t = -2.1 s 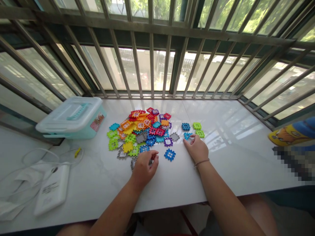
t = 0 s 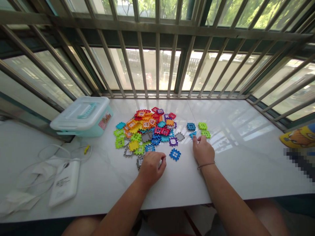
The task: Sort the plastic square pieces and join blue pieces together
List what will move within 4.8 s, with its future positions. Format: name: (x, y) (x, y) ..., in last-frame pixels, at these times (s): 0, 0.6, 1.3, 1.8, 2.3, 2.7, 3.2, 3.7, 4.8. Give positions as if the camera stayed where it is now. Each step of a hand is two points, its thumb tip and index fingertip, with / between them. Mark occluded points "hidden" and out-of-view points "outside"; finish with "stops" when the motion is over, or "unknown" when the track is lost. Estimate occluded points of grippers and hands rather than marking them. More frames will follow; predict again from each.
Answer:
lime green square piece: hidden (136, 137) (136, 137) (136, 137) (144, 147) hidden hidden hidden hidden
left hand: (164, 159)/(166, 159) (148, 147)/(149, 143) (154, 149)/(151, 141) (153, 148)/(149, 136) (148, 144)/(149, 141) (147, 143)/(145, 138) (155, 149)/(153, 147) (162, 156)/(159, 143) (158, 153)/(159, 145)
right hand: (194, 137)/(198, 141) (192, 138)/(193, 145) stops

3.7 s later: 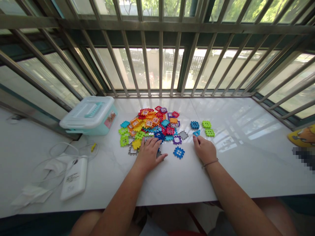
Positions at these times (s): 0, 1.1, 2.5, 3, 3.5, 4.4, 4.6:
blue square window piece: hidden hidden (150, 142) (154, 151) (175, 161) (192, 168) (192, 168)
left hand: (166, 153)/(163, 142) (162, 151)/(163, 143) (152, 141)/(151, 140) (156, 153)/(155, 150) (173, 163)/(178, 162) (182, 168)/(181, 170) (180, 166)/(181, 166)

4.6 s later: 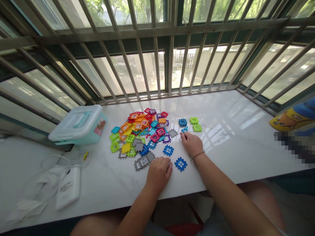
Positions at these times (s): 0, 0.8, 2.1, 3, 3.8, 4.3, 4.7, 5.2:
blue square window piece: (181, 164) (180, 163) (187, 140) (185, 143) stops
left hand: (170, 163)/(170, 163) (169, 160)/(169, 155) (160, 157)/(162, 156) stops
right hand: (182, 134)/(184, 140) (186, 174)/(180, 169) (185, 149)/(187, 143) (186, 134)/(190, 134) stops

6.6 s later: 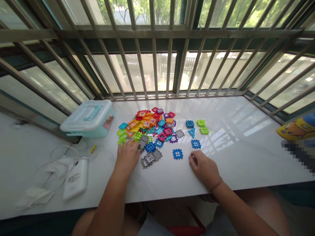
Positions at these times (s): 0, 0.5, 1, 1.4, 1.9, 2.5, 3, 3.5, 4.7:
dark blue square window piece: (151, 147) (151, 147) (152, 150) (154, 147) (150, 146) (143, 145) (154, 148) (184, 168) (187, 165)
blue square window piece: (159, 143) (159, 143) (159, 143) (159, 143) hidden hidden hidden hidden (164, 164)
solid gray square piece: (157, 155) (157, 155) (159, 154) (161, 151) (157, 144) (143, 134) (170, 159) (170, 159) (163, 151)
gray square with white window: (150, 158) (150, 158) (153, 164) stops
left hand: (138, 149)/(140, 145) (144, 151)/(152, 148) (151, 155)/(153, 148) (153, 152)/(155, 148) (149, 146)/(152, 143) (139, 139)/(141, 143) (154, 142)/(150, 144) (183, 171)/(185, 174) (166, 161)/(164, 161)

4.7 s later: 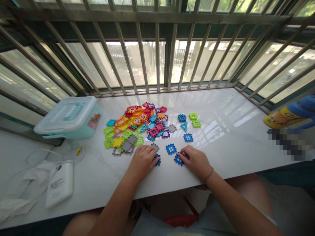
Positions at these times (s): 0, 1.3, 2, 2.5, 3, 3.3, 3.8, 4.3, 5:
dark blue square window piece: (180, 159) (180, 156) (181, 155) (183, 151) (183, 150) (185, 147) (190, 134) (189, 136) (188, 137)
left hand: (158, 157)/(157, 157) (148, 173)/(145, 181) stops
right hand: (179, 154)/(182, 155) (180, 163)/(178, 152) (180, 160)/(181, 150) (183, 156)/(183, 146) (183, 154)/(185, 146) (186, 151)/(188, 144) (190, 138)/(195, 132) (189, 138)/(192, 134) (189, 139)/(191, 133)

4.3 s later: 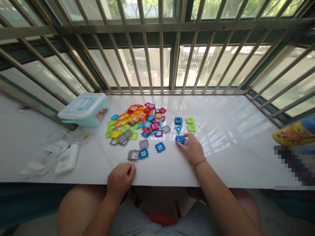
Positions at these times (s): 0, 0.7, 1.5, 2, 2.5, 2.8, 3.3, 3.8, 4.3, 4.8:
blue square window piece: (160, 147) (160, 147) (160, 147) (160, 147) (160, 147) (160, 147) (161, 148) (166, 152) stops
left hand: (132, 165)/(130, 174) (132, 165)/(130, 174) (132, 165)/(130, 174) (132, 166)/(130, 174) (132, 164)/(134, 158) (132, 165)/(134, 160) (134, 169)/(136, 168) (132, 168)/(133, 171) stops
right hand: (179, 141)/(184, 137) (179, 141)/(182, 137) (179, 142)/(182, 137) (179, 141)/(183, 137) (180, 140)/(183, 137) (179, 142)/(179, 141) (162, 157)/(161, 152) (165, 153)/(166, 149) (168, 157)/(164, 148) (165, 159)/(167, 148)

